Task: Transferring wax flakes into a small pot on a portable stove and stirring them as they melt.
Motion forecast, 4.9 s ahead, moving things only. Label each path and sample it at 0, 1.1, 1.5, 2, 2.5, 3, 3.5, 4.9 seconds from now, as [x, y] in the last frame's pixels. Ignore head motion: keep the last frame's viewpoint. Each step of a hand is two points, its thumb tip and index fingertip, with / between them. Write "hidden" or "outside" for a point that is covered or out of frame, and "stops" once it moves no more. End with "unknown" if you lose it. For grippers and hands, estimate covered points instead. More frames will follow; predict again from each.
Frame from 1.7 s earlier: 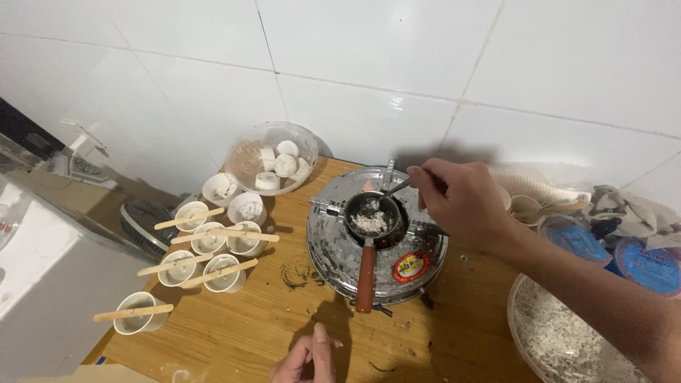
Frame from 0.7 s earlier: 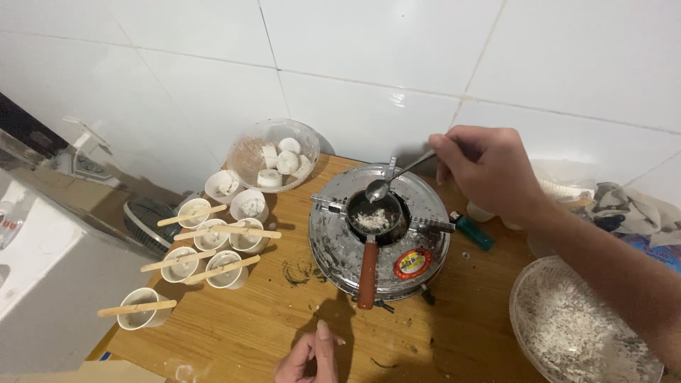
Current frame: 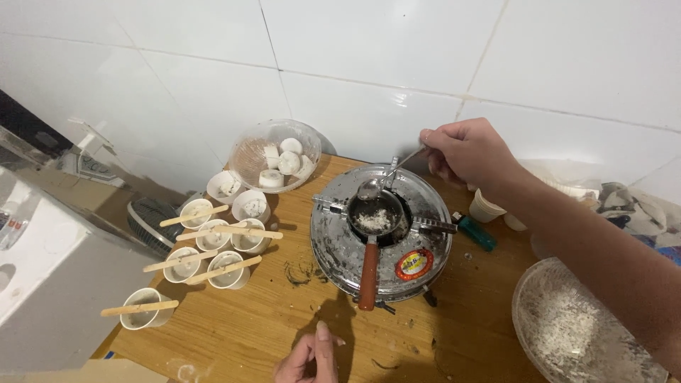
metal spoon: [396, 168] [391, 161] [399, 165] [399, 180] [398, 182] [396, 182] [398, 172] [401, 175]
left hand: [323, 327]/[342, 350] [321, 324]/[340, 348] [322, 324]/[340, 345] [321, 325]/[340, 346] [323, 327]/[342, 347] [320, 327]/[341, 346] [320, 335]/[336, 362] [323, 343]/[334, 360]
right hand: [423, 134]/[437, 168] [415, 124]/[421, 155] [428, 126]/[442, 164] [424, 175]/[428, 180] [425, 189]/[433, 186] [433, 162]/[430, 181] [432, 141]/[431, 189] [439, 148]/[438, 192]

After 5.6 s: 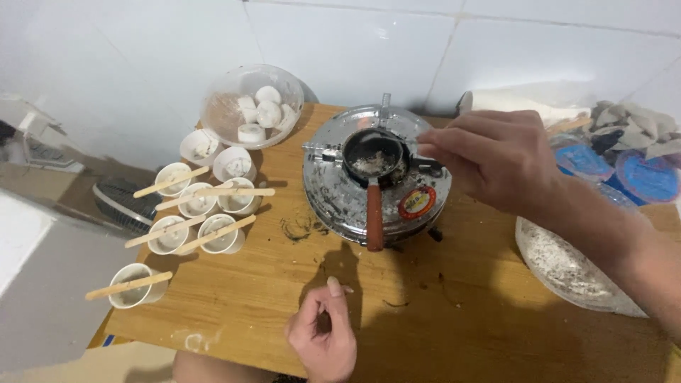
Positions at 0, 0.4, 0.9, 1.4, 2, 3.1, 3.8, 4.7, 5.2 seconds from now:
metal spoon: [400, 143] [390, 116] [396, 113] [411, 112] [414, 155] [392, 120] [393, 121] [390, 121] [389, 137]
left hand: [333, 288]/[344, 307] [331, 289]/[341, 312] [330, 288]/[343, 309] [330, 290]/[344, 307] [361, 250]/[358, 244] [362, 233]/[363, 250] [360, 247]/[359, 263] [363, 244]/[361, 262] [365, 241]/[365, 261]
right hand: [426, 143]/[426, 142] [416, 127]/[413, 116] [423, 124]/[423, 116] [460, 66]/[467, 130] [429, 159]/[435, 162] [418, 110]/[416, 128] [408, 115]/[423, 128] [408, 114]/[406, 116] [408, 129]/[431, 149]

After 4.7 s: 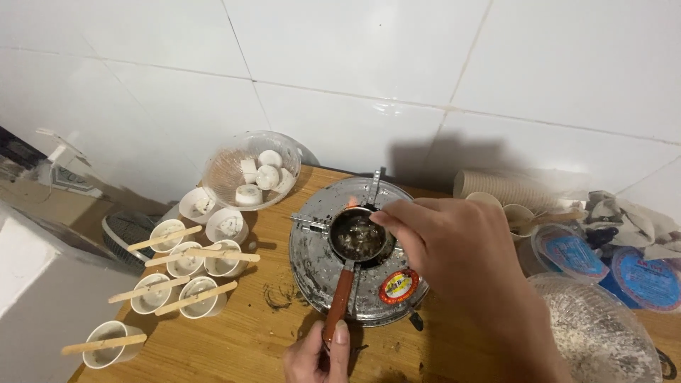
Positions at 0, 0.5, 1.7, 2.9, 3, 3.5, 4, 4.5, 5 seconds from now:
metal spoon: [367, 223] [363, 241] [358, 233] [351, 235] [357, 233] [355, 235] [359, 235] [361, 242] [354, 241]
right hand: [384, 219]/[383, 220] [382, 235]/[405, 257] [378, 228]/[382, 236] [364, 235]/[390, 250] [371, 229]/[387, 243] [371, 232]/[387, 243] [382, 230]/[385, 247] [377, 238]/[389, 254] [367, 245]/[388, 259]

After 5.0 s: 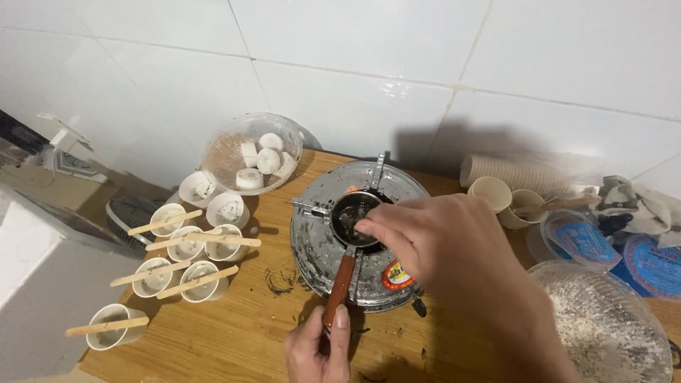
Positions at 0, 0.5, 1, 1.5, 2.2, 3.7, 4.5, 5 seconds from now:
metal spoon: [354, 224] [362, 221] [373, 211] [379, 210] [391, 211] [380, 212] [384, 214] [403, 215]
left hand: [342, 314]/[341, 334] [342, 314]/[340, 337] [342, 315]/[337, 339] [343, 314]/[339, 338] [342, 314]/[337, 338] [343, 315]/[339, 339] [340, 315]/[342, 328] [344, 321]/[328, 305]
right hand: [368, 229]/[389, 244] [377, 221]/[391, 233] [388, 209]/[391, 209] [393, 205]/[400, 208] [401, 193]/[430, 219] [395, 191]/[422, 220] [396, 193]/[427, 227] [417, 208]/[455, 235]

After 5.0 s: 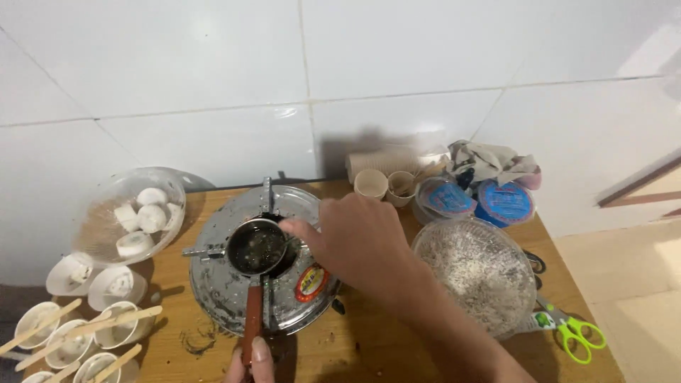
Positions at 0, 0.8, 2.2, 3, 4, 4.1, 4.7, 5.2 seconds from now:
metal spoon: [279, 233] hidden [261, 238] [267, 258] [276, 255] [276, 251] [267, 262] [262, 268]
small metal pot with wooden handle: [256, 256] [262, 285] [264, 258] [264, 257] [266, 256] [266, 258] [259, 259] [259, 259]
left hand: [276, 352]/[256, 343] [298, 335]/[307, 351] [278, 344]/[289, 362] [282, 345]/[287, 365] [276, 343]/[283, 369] [273, 347]/[281, 367] [269, 352]/[280, 366] [269, 353]/[279, 369]
right hand: [286, 222]/[334, 233] [85, 201]/[84, 206] [267, 236]/[285, 234] [285, 260]/[290, 258] [298, 265]/[298, 252] [296, 257]/[298, 250] [281, 271]/[276, 261] [277, 278]/[276, 271]

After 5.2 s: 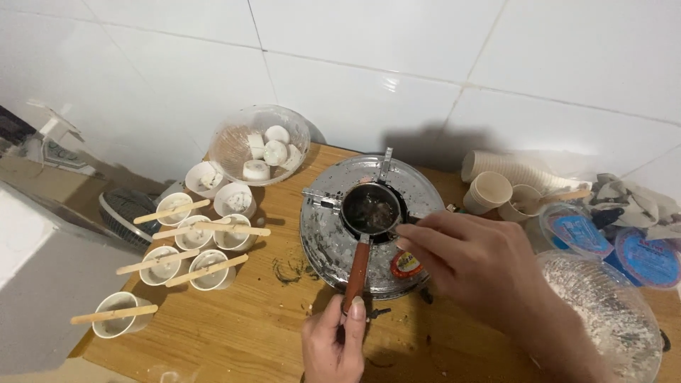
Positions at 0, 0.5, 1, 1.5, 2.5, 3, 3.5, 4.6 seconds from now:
metal spoon: [392, 227] [393, 231] [402, 227] [413, 222] [410, 206] [412, 194] [414, 205] [412, 201]
right hand: [405, 241]/[403, 235] [410, 247]/[405, 235] [420, 236]/[420, 229] [431, 233]/[430, 227] [432, 207]/[434, 210] [431, 191]/[435, 195] [435, 191]/[453, 227] [433, 188]/[448, 221]

